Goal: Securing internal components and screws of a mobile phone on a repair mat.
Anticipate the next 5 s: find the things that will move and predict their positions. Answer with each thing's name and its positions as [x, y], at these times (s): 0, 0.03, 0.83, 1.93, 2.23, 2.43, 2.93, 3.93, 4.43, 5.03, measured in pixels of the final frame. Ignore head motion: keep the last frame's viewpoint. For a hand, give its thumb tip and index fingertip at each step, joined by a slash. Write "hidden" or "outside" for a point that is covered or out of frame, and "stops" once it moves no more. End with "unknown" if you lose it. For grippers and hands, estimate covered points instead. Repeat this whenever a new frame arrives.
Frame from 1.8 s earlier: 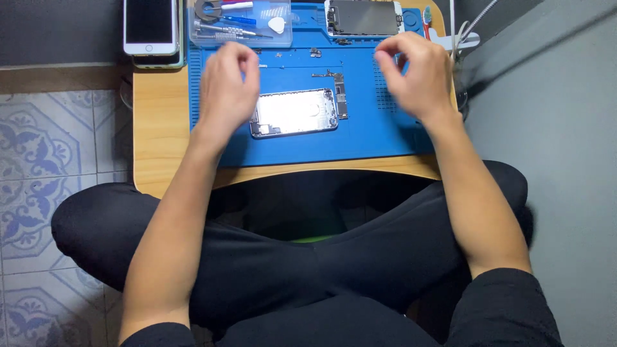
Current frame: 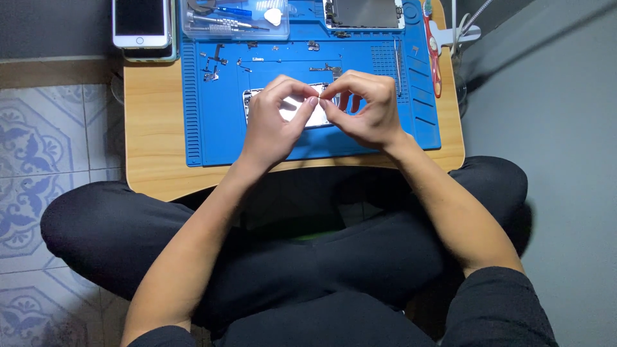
black flex cable: [217, 55] [217, 55] [217, 55] [217, 55] [217, 55] [217, 55] [217, 55] hidden hidden [310, 107]
left hand: [315, 98]/[316, 92] [313, 99]/[314, 92] [303, 123]/[300, 112] [299, 124]/[299, 107] [293, 120]/[293, 104] [292, 119]/[294, 105] [291, 119]/[294, 107] [200, 60]/[194, 55] [216, 48]/[216, 48] [297, 118]/[298, 118]
right hand: [324, 98]/[321, 99] [324, 98]/[321, 99] [328, 116]/[322, 116] [328, 123]/[327, 123] [321, 120]/[321, 119] [320, 120]/[320, 118] [315, 120]/[317, 117] [321, 103]/[322, 96] [326, 97]/[327, 90] [330, 105]/[330, 101]

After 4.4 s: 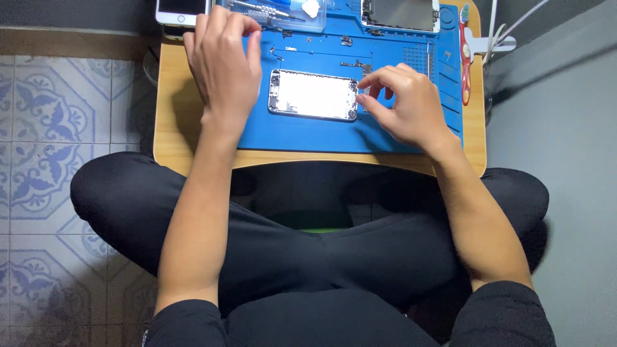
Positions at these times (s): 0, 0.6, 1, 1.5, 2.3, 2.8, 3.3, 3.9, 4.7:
left hand: [260, 34]/[261, 34] [328, 112]/[329, 112] [331, 117]/[332, 111] [334, 120]/[329, 109] [334, 118]/[334, 107] [334, 117]/[333, 108] [325, 115]/[328, 118] [326, 112]/[326, 115] [325, 118]/[327, 117]
right hand: [361, 94]/[362, 86] [362, 102]/[363, 98] [360, 112]/[357, 108] [359, 112]/[359, 109] [359, 111]/[360, 110] [362, 110]/[362, 108] [357, 115]/[362, 113] [355, 113]/[361, 109] [348, 119]/[347, 117]

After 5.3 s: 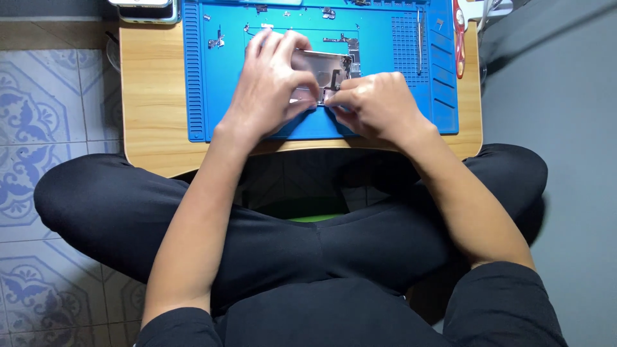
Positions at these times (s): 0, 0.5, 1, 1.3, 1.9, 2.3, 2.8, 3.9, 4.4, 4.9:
open phone rear housing: [301, 77] [301, 75] [295, 78] [294, 76] [290, 77] [291, 75] [289, 78] stops
metal tweezers: [419, 43] [419, 43] [419, 43] [419, 43] [419, 43] [432, 34] [449, 20] [438, 27] stops
left hand: [306, 102]/[310, 94] [308, 97]/[317, 95] [311, 98]/[314, 89] [311, 96]/[314, 88] [303, 89]/[305, 88] [307, 92]/[308, 90] [304, 92]/[305, 90] [310, 93]/[306, 94] stops
right hand: [341, 108]/[332, 104] [339, 108]/[332, 101] [339, 105]/[329, 98] [338, 102]/[329, 96] [407, 33]/[421, 20] [418, 35]/[414, 29] [443, 11]/[447, 0] [417, 22]/[415, 28] stops

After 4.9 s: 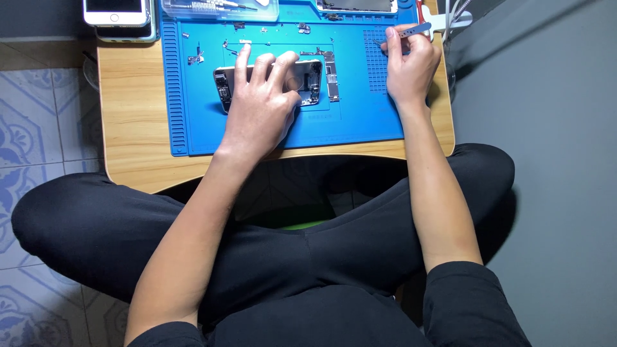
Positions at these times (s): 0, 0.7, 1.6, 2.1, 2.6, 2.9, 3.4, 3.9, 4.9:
metal tweezers: [409, 33] [391, 76] [334, 116] [333, 117] [335, 116] [337, 112] [337, 111] [397, 70] [390, 30]
right hand: [391, 28]/[388, 33] [363, 84]/[361, 84] [317, 109]/[320, 109] [316, 109]/[320, 109] [316, 110]/[319, 109] [318, 108]/[322, 106] [318, 106]/[322, 105] [385, 59]/[384, 50] [396, 46]/[395, 26]

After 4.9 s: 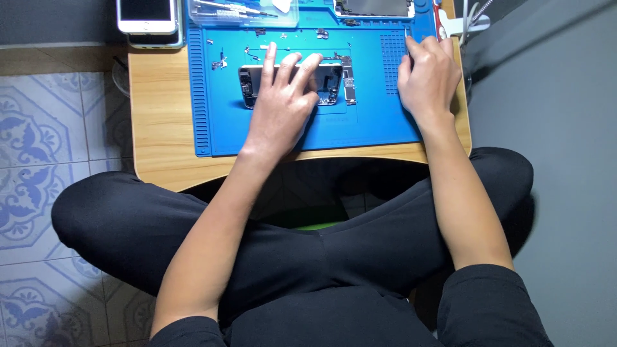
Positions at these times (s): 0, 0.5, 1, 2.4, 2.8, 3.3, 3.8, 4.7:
metal tweezers: [407, 40] [409, 61] stops
small blue screwdriver: hidden outside hidden [332, 101] [340, 85] [339, 85] [338, 86] [331, 88]
right hand: [412, 55]/[412, 37] outside unknown

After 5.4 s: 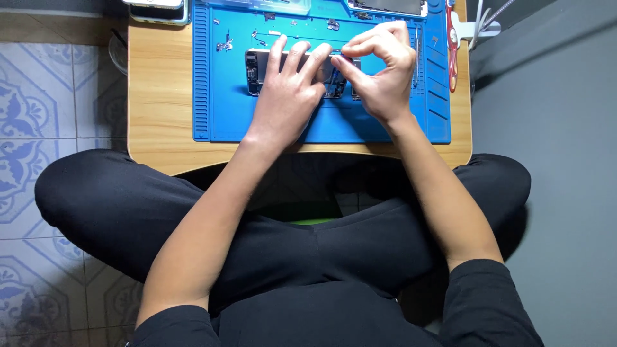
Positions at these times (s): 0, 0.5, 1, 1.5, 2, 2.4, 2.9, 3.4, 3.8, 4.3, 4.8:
small blue screwdriver: [335, 69] [333, 68] [335, 70] [336, 70] [335, 71] [332, 72] [333, 72] [334, 69] [334, 69] [333, 68] [393, 65]
right hand: [334, 57]/[344, 57] [336, 57]/[338, 56] [335, 57]/[337, 52] [335, 56]/[339, 50] [335, 58]/[336, 51] [331, 61]/[336, 58] [332, 63]/[338, 57] [337, 64]/[341, 55] [332, 60]/[340, 54] [329, 61]/[338, 53] [395, 48]/[390, 34]

